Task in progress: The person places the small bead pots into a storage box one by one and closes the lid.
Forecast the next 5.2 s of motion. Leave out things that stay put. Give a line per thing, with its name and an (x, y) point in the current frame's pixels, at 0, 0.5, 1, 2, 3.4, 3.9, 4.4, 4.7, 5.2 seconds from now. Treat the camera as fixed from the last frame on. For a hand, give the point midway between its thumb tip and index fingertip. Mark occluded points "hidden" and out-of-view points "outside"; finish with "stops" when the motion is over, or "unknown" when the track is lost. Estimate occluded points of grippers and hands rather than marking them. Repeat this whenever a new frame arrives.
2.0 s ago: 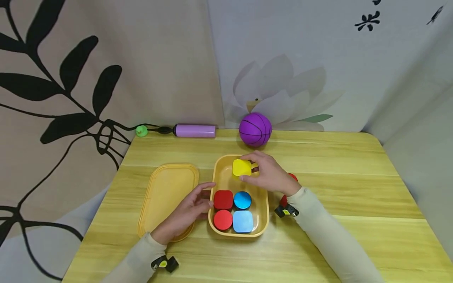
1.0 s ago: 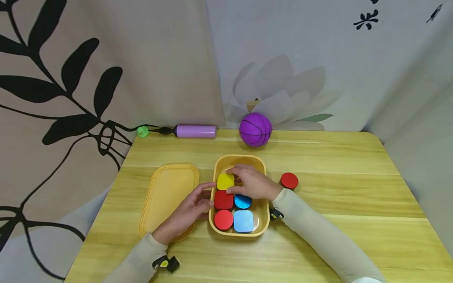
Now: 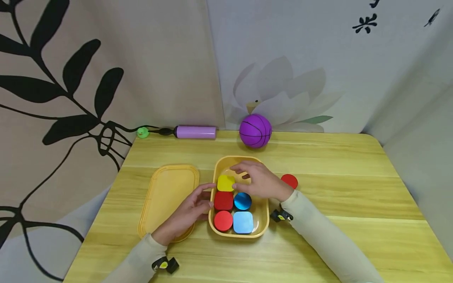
red round bead pot: (290, 182) (290, 182) (290, 182) (289, 183) (274, 168) (256, 168) (243, 174) (243, 179) (243, 184)
right hand: (228, 178) (243, 173) (269, 170) (283, 181) (269, 167) (251, 166) (235, 175) (236, 182) (236, 186)

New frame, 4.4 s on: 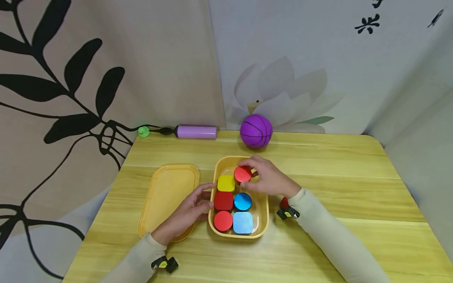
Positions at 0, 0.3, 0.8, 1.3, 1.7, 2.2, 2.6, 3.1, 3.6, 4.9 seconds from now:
red round bead pot: (243, 175) (243, 179) (243, 184) stops
red round bead pot: (285, 204) (285, 204) (285, 204) (285, 204) (285, 204) (285, 204) (285, 204) (285, 204) (289, 204) (282, 186)
right hand: (236, 176) (236, 182) (236, 186) (236, 184) (240, 177) (258, 173) (271, 176) (284, 189) (286, 201) (279, 188)

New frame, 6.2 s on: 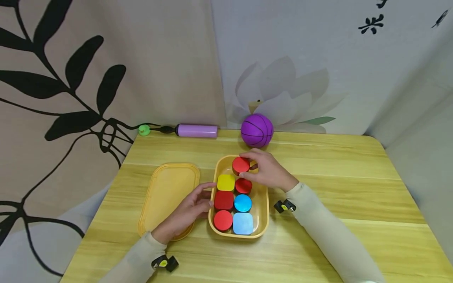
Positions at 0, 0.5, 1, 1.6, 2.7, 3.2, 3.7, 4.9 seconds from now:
red round bead pot: (241, 165) (235, 165) (231, 167) (231, 168) (234, 168) stops
right hand: (235, 166) (230, 166) (229, 168) (230, 168) (212, 186) (181, 196) (175, 203) (181, 205)

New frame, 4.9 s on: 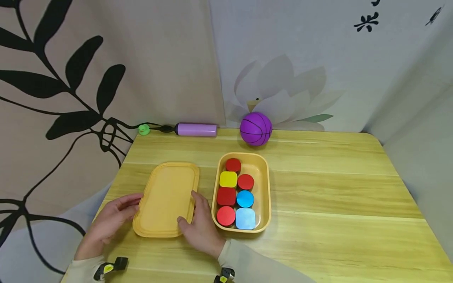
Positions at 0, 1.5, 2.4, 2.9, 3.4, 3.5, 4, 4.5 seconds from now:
yellow storage box lid: (167, 199) (192, 184) (236, 163) (240, 163) (238, 182) (240, 183) (241, 189) (243, 191)
left hand: (138, 199) (155, 187) (198, 186) (203, 167) (206, 156) (205, 155) (212, 161) (216, 165)
right hand: (181, 203) (217, 174) (265, 147) (274, 167) (271, 198) (270, 200) (263, 216) (264, 209)

